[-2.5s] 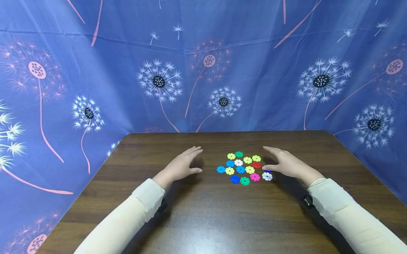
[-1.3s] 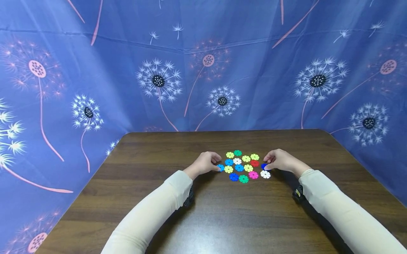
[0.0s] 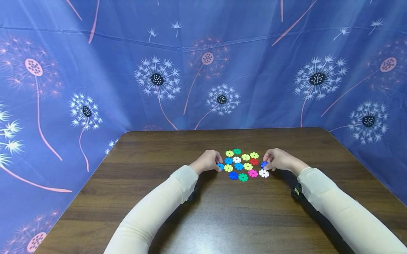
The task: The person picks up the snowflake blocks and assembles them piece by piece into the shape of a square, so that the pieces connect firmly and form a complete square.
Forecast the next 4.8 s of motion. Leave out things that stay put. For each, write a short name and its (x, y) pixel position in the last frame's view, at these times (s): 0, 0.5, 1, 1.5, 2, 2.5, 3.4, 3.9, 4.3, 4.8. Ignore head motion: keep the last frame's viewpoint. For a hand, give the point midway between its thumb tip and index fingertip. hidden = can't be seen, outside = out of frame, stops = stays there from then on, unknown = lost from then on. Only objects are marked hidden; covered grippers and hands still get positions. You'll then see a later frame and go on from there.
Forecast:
light blue snowflake block: (221, 167) (217, 164) (218, 156) (220, 154) (221, 153) (221, 154) (219, 156) (217, 155) (213, 156) (209, 154)
dark blue snowflake block: (264, 165) (263, 163) (254, 158) (245, 155) (233, 153) (227, 157) (224, 158) (222, 157) (219, 157) (217, 155)
left hand: (225, 169) (222, 166) (223, 159) (224, 156) (225, 154) (225, 156) (222, 157) (223, 157) (228, 158) (223, 156)
right hand: (269, 167) (266, 165) (259, 159) (250, 156) (238, 157) (233, 160) (229, 159) (227, 160) (225, 159) (229, 156)

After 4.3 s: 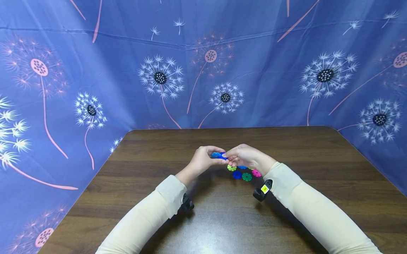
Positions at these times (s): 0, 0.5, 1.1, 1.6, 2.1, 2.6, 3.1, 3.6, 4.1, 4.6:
white snowflake block: (268, 174) (268, 174) (268, 174) (268, 174) (268, 174) (267, 173) (268, 173) (268, 170) (264, 164) (259, 157)
right hand: (228, 158) (232, 156) (247, 158) (261, 164) (271, 170) (272, 175) (273, 176) (273, 174) (269, 167) (264, 161)

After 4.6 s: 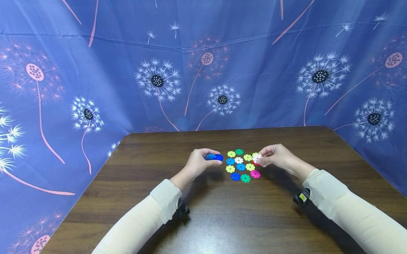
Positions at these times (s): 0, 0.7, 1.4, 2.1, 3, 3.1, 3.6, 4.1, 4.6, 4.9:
white snowflake block: (257, 158) (243, 155) (234, 156) (230, 157) (229, 156) (228, 156) (228, 156) (226, 155) stops
right hand: (262, 161) (247, 157) (238, 159) (235, 159) (233, 158) (233, 158) (234, 159) (230, 158) (231, 157) (237, 155)

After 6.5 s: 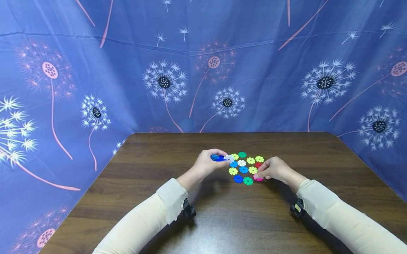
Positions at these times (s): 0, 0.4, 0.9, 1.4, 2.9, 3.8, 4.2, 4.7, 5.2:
pink snowflake block: (258, 178) (257, 178) (258, 176) (251, 167) (237, 159) (234, 161) stops
right hand: (262, 177) (263, 180) (263, 178) (255, 169) (241, 160) (238, 162) stops

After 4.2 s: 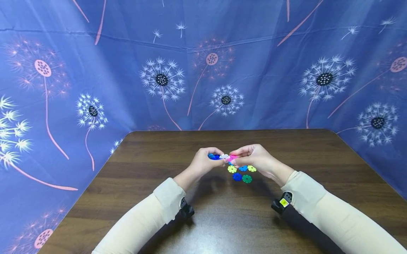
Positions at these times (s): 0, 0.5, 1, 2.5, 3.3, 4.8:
red snowflake block: (258, 163) (258, 163) (258, 163) (258, 163) (258, 163) (251, 157)
right hand: (235, 159) (235, 160) (236, 161) (261, 161) (264, 165) (254, 159)

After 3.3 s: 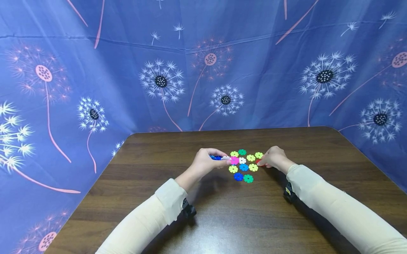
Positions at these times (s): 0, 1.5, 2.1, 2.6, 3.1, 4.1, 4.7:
light blue snowflake block: (213, 157) (214, 158) (214, 157) (214, 156) (214, 159) (221, 180) (220, 179)
dark blue snowflake block: (218, 158) (218, 158) (218, 158) (219, 157) (218, 159) (223, 175) (221, 174)
white snowflake block: (226, 158) (227, 158) (227, 158) (227, 157) (226, 158) (225, 170) (222, 168)
pink snowflake block: (234, 161) (235, 160) (235, 161) (236, 161) (234, 160) (228, 161) (222, 159)
red snowflake block: (259, 162) (250, 157) (243, 158) (242, 158) (241, 157) (227, 155) (222, 152)
right hand: (265, 164) (254, 158) (247, 161) (247, 162) (245, 160) (231, 155) (234, 149)

